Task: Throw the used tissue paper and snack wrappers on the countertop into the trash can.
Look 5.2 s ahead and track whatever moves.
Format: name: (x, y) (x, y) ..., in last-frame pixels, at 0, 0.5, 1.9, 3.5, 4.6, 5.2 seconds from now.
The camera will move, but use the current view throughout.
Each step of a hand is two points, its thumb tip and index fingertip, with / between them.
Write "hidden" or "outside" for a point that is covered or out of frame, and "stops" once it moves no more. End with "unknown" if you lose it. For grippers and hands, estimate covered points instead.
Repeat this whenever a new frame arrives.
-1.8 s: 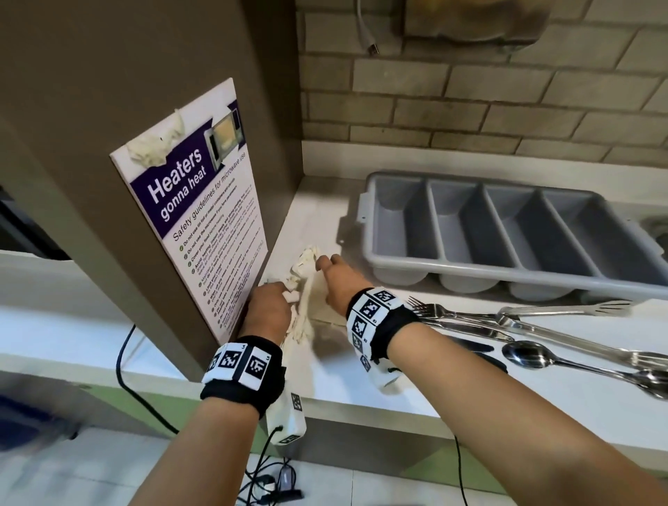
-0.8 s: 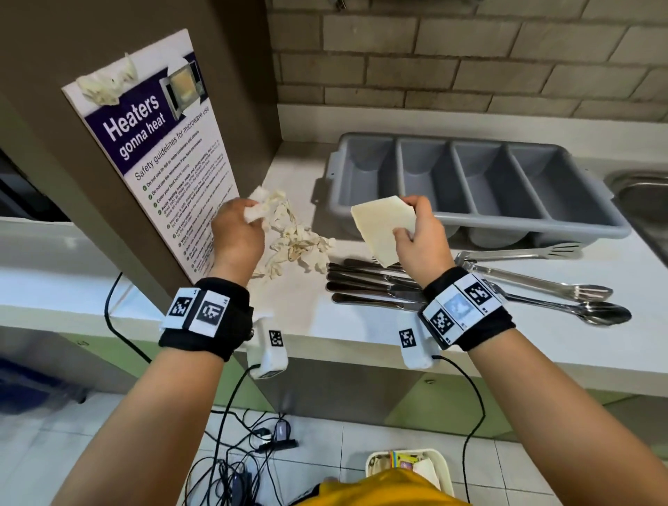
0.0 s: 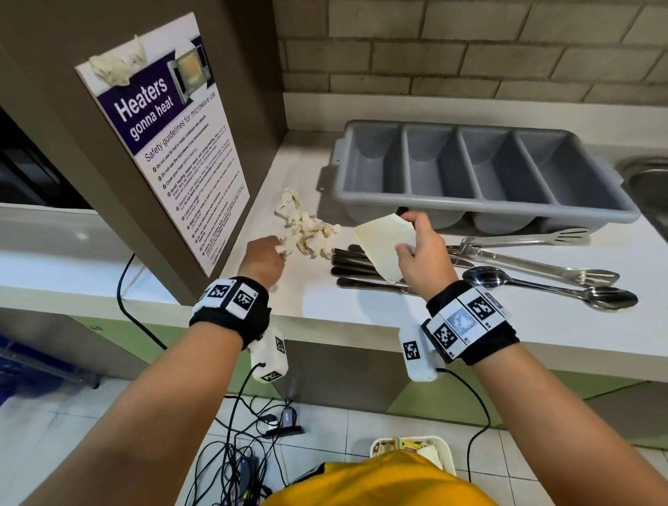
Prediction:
flat cream paper wrapper: (384, 243) (390, 250) (614, 449) (433, 461) (443, 472) (443, 472)
crumpled white tissue: (282, 249) (278, 228) (481, 415) (393, 455) (407, 466) (407, 466)
left hand: (278, 253)/(283, 249) (262, 222)/(265, 216) (496, 405)/(508, 402) (401, 467)/(393, 450) unknown
right hand: (406, 243)/(401, 217) (411, 248)/(408, 221) (587, 437)/(582, 396) (428, 483)/(420, 462) unknown

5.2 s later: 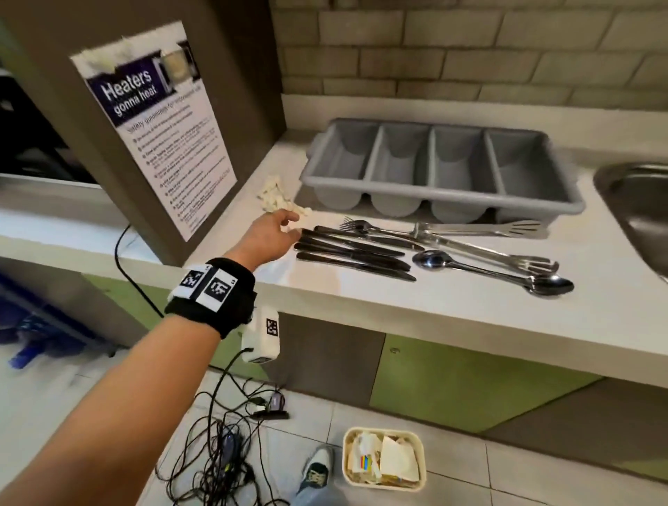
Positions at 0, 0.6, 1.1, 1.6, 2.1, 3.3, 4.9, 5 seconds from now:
bunch of shredded tissue: (278, 198) hidden hidden hidden hidden hidden hidden (396, 456)

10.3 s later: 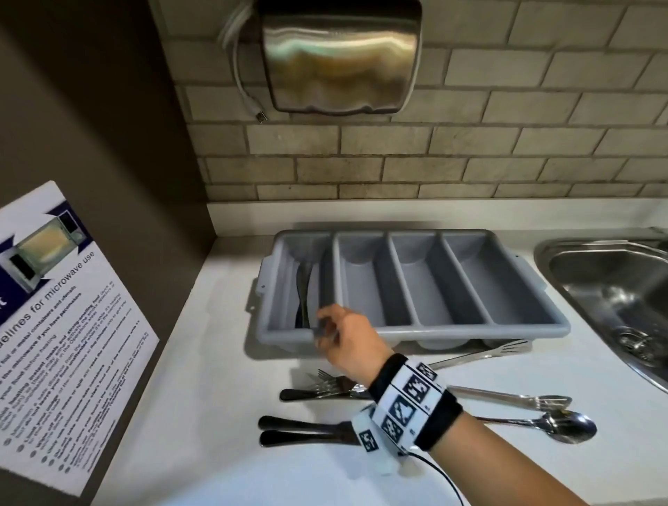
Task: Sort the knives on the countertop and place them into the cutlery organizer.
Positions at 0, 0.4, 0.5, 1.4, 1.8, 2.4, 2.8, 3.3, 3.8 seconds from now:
steel table knife: (326, 427) (326, 427) (326, 427) (339, 414) (323, 409) (315, 410) (310, 404) (387, 377) (377, 337)
steel table knife: (326, 438) (326, 438) (328, 436) (341, 424) (360, 423) (425, 421) (418, 381) (409, 364) (374, 342)

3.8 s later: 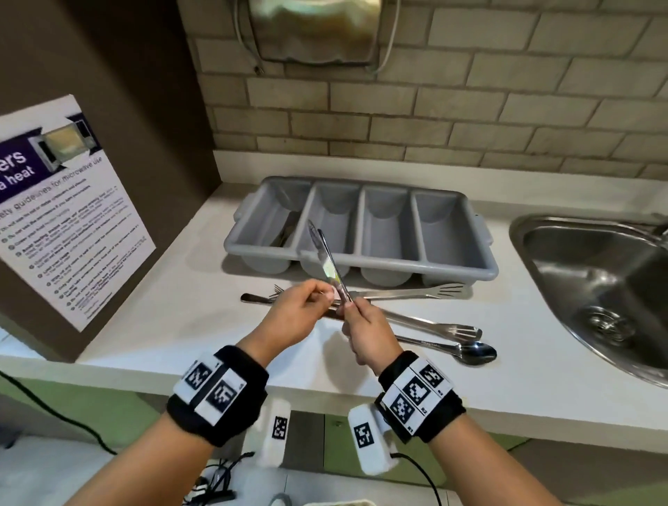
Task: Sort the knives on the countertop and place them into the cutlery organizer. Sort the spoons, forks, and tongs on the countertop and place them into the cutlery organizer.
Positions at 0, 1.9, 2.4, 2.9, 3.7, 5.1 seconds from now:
steel table knife: (330, 267) (282, 228) hidden hidden hidden hidden
steel table knife: (337, 280) (288, 229) hidden hidden hidden hidden
steel fork: (303, 296) (303, 296) (314, 298) (318, 296) (268, 271) (330, 234)
steel spoon: (409, 340) (409, 340) (402, 338) (403, 341) (374, 313) hidden

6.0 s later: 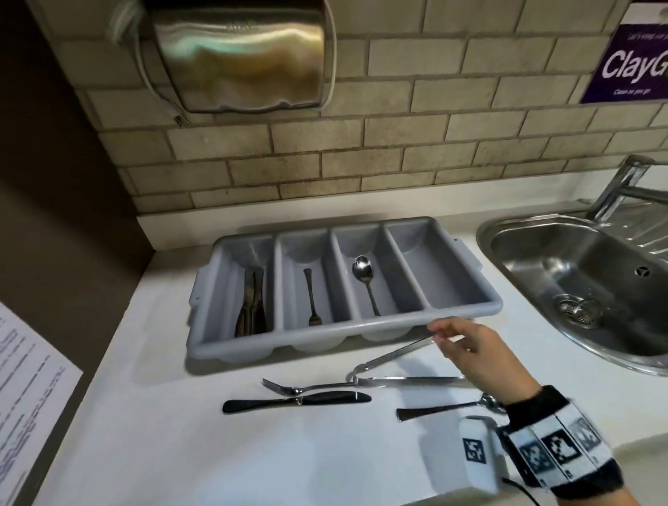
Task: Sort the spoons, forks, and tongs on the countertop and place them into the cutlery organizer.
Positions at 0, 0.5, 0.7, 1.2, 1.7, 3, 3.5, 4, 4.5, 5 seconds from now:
steel table knife: (297, 402) (297, 402) (296, 400) (294, 398) (290, 400) (250, 302) stops
steel spoon: (459, 407) (459, 411) (459, 413) (459, 416) (413, 381) hidden (364, 293) stops

